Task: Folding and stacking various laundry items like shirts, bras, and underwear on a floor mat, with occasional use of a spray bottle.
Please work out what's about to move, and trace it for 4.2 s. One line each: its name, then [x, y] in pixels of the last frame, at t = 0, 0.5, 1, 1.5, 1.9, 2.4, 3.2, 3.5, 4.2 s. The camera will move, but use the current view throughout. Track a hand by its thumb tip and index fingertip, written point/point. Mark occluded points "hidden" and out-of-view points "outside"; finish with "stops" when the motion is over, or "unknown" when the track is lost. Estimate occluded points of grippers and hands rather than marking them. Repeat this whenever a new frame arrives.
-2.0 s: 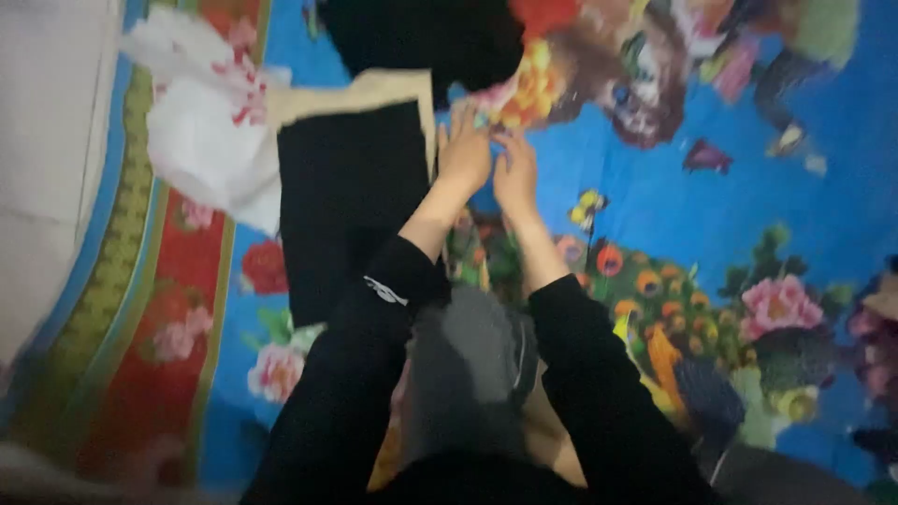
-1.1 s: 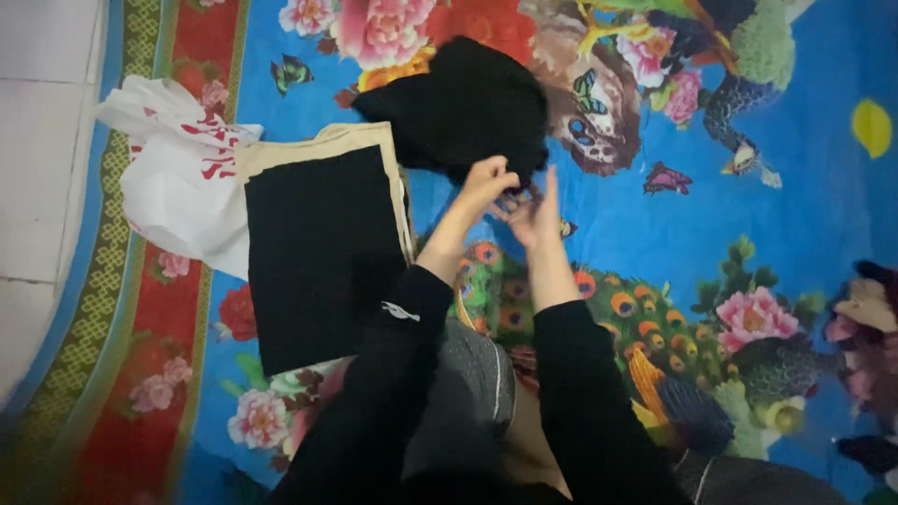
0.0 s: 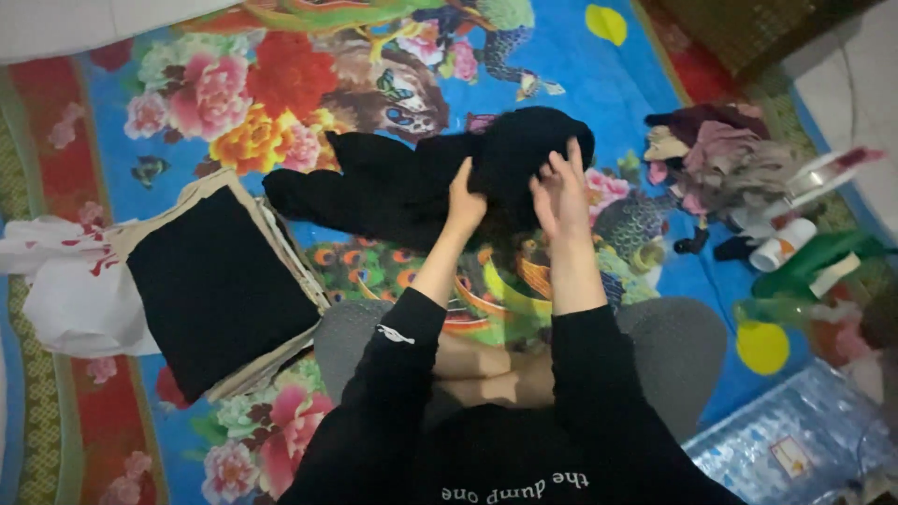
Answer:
black garment: [449, 180] [477, 209] [487, 232] [482, 224] [464, 229] [466, 224] [526, 225] [541, 222] [497, 227]
left hand: [476, 196]/[472, 157] [517, 166]/[517, 164] [485, 180]/[499, 164] [486, 226]/[481, 218] [430, 237]/[400, 247] [416, 218]/[387, 214] [461, 204]/[456, 188] [464, 184]/[473, 160] [473, 161]/[483, 154]
right hand: [552, 156]/[571, 138] [545, 217]/[544, 199] [574, 212]/[590, 173] [561, 210]/[547, 192] [598, 222]/[579, 210] [571, 226]/[563, 211] [582, 167]/[574, 160] [628, 167]/[642, 154] [544, 184]/[541, 169]

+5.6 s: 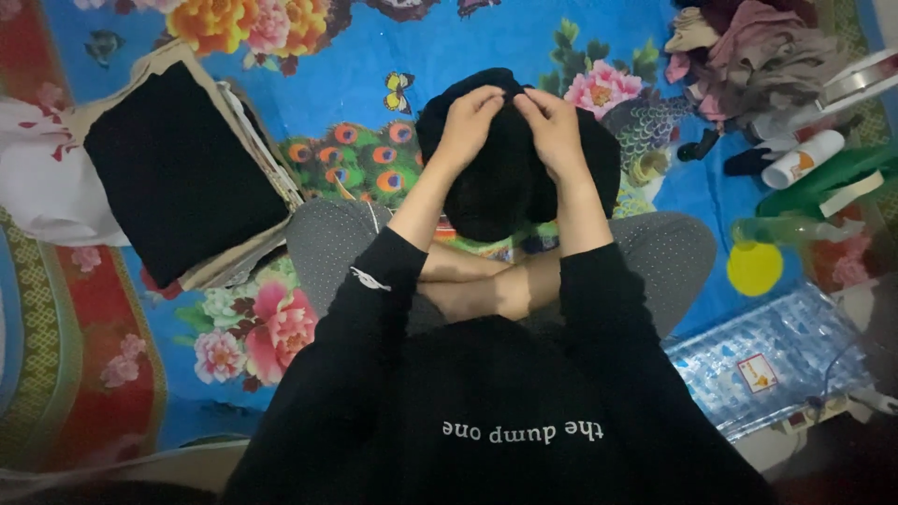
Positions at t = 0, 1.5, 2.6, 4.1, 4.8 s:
black garment: [508, 157] [514, 142] [510, 141] [525, 153] [550, 137]
left hand: [496, 101]/[501, 97] [461, 131]/[463, 130] [490, 87]/[479, 81] [502, 115]/[509, 91] [449, 97]/[491, 109]
right hand: [521, 104]/[518, 96] [563, 82]/[569, 79] [556, 94]/[545, 91] [579, 132]/[569, 113] [701, 90]/[663, 84]

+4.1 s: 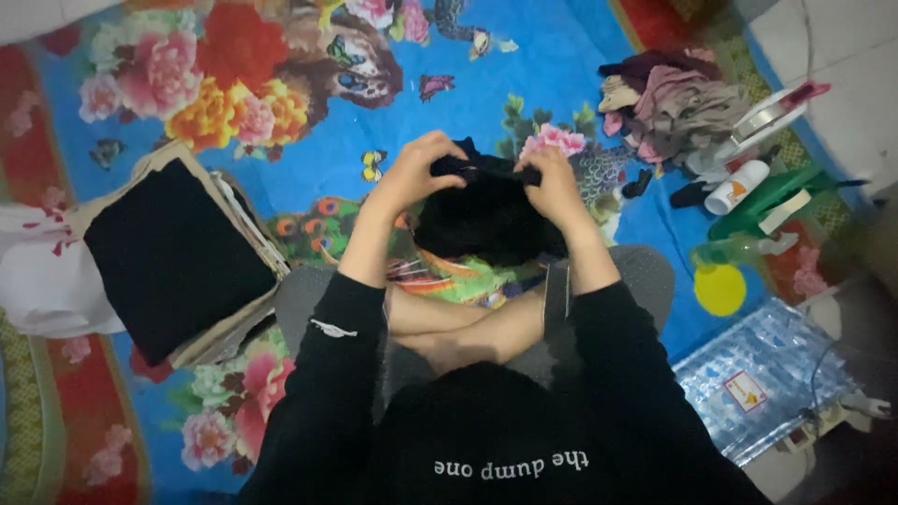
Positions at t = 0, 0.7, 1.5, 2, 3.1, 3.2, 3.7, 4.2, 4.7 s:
black garment: [485, 208] [504, 192] [501, 186] [495, 188] [485, 205] [481, 210] [454, 204] [480, 161] [478, 206]
left hand: [460, 178]/[463, 159] [413, 168]/[449, 174] [405, 158]/[390, 145] [393, 153]/[403, 130] [451, 175]/[448, 174] [451, 173]/[444, 173] [436, 140]/[436, 132] [374, 94]/[378, 75] [376, 170]/[383, 169]
right hand: [531, 186]/[519, 171] [623, 143]/[591, 142] [587, 166]/[604, 154] [604, 163]/[595, 139] [526, 185]/[527, 184] [519, 174]/[523, 178] [488, 177]/[485, 177] [590, 117]/[593, 91] [587, 188]/[593, 183]

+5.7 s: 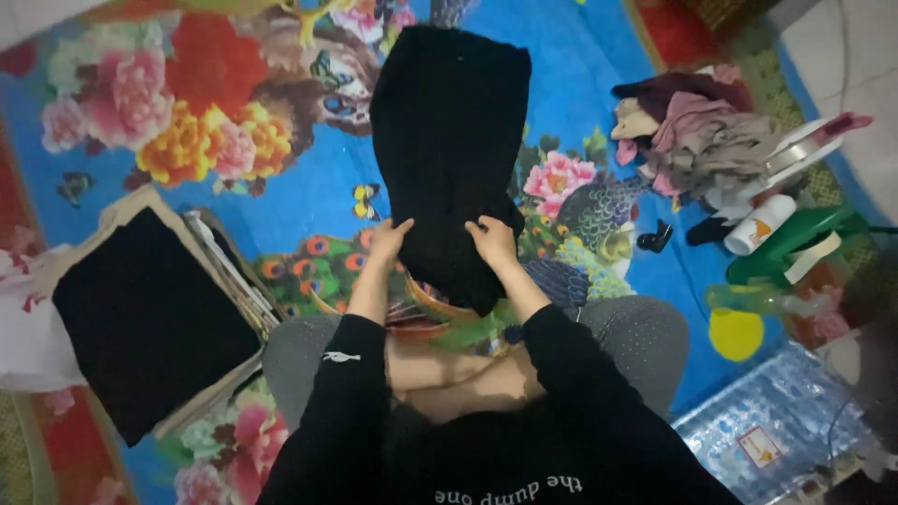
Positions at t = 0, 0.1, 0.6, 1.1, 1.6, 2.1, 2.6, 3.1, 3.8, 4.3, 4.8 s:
black garment: [449, 161] [448, 167] [446, 175] [454, 176] [452, 170] [467, 182] [469, 182] [470, 199] [477, 215] [473, 206] [462, 185]
left hand: [415, 220]/[404, 223] [396, 210]/[389, 213] [424, 206]/[395, 227] [419, 213]/[427, 204] [421, 220]/[424, 213] [340, 201]/[346, 206] [419, 246]/[403, 237] [350, 191]/[365, 181] [401, 262]/[393, 257] [399, 203]/[416, 205] [444, 165]/[438, 129]
right hand: [466, 226]/[477, 222] [479, 212]/[483, 223] [495, 216]/[497, 213] [452, 234]/[466, 218] [457, 224]/[469, 227] [618, 154]/[610, 150] [504, 242]/[527, 226] [644, 146]/[624, 138] [539, 245]/[565, 247] [533, 168]/[552, 169] [508, 123]/[521, 92]

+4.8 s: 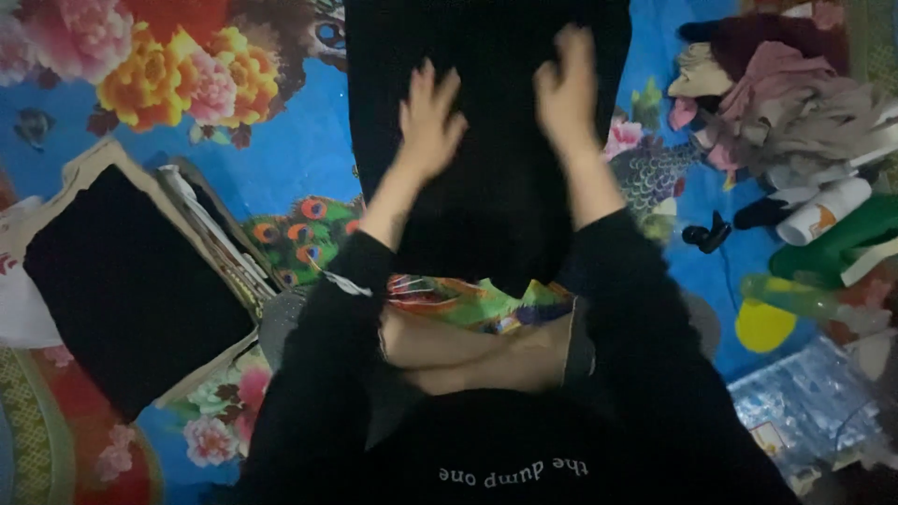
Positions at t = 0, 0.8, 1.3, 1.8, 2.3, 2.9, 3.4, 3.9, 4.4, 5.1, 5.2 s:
black garment: [488, 126] [488, 126] [488, 126] [488, 126] [488, 126] [488, 126] [488, 126] [481, 171] [510, 137] [508, 126] [511, 121]
clear spray bottle with black nozzle: [682, 238] [666, 246] [667, 245] [599, 232] [518, 271] [508, 219] [531, 243] [502, 286] [490, 305] [492, 297] [494, 298]
left hand: [461, 122]/[455, 75] [623, 247]/[636, 234] [663, 277]/[690, 255] [596, 288]/[605, 243] [448, 226]/[455, 208] [405, 238]/[409, 224] [461, 254]/[441, 242] [431, 267]/[428, 261] [461, 246]/[457, 232] [473, 270]/[463, 254] [469, 266]/[468, 251]
right hand: [547, 70]/[568, 29] [637, 272]/[680, 267] [693, 267]/[734, 263] [627, 249]/[678, 228] [501, 255]/[537, 227] [497, 189]/[514, 180] [538, 212]/[548, 214] [488, 268]/[497, 259] [467, 288]/[486, 250] [477, 282]/[477, 273] [477, 282]/[479, 277]

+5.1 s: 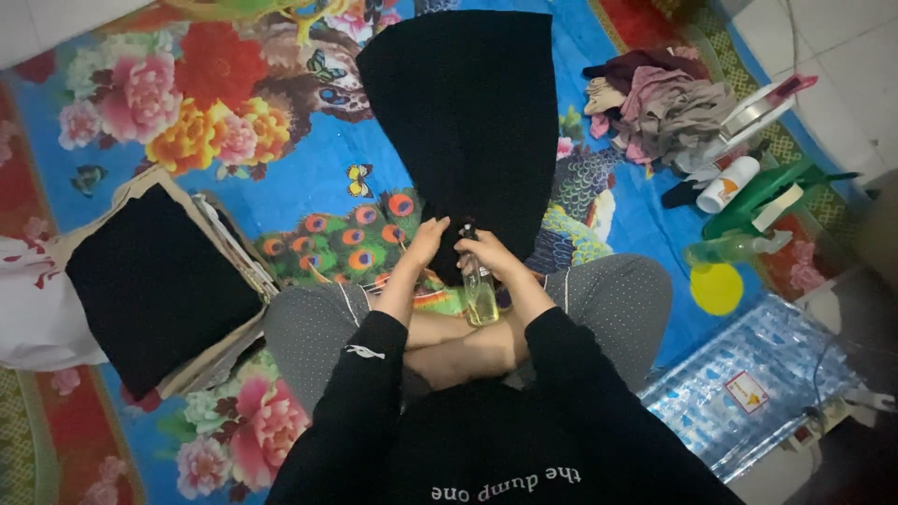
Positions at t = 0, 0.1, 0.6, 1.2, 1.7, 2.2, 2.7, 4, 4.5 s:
black garment: [470, 129] [472, 129] [470, 131] [469, 134] [469, 134] [469, 130] [472, 118] [427, 84] [467, 91]
clear spray bottle with black nozzle: [476, 281] [477, 281] [480, 273] [479, 277] [478, 271] [473, 248] [469, 226] [498, 90] [543, 163]
left hand: [455, 218]/[446, 222] [452, 225]/[450, 222] [458, 218]/[451, 224] [473, 229]/[453, 224] [483, 226]/[445, 213] [426, 197]/[443, 205] [448, 244]/[434, 204] [379, 123]/[389, 117] [398, 166]/[398, 166]
right hand: [460, 247]/[459, 243] [460, 245]/[461, 244] [453, 243]/[460, 228] [458, 244]/[472, 226] [468, 238]/[481, 215] [449, 220]/[469, 209] [475, 185]/[480, 180] [538, 42]/[529, 40] [589, 110]/[585, 119]

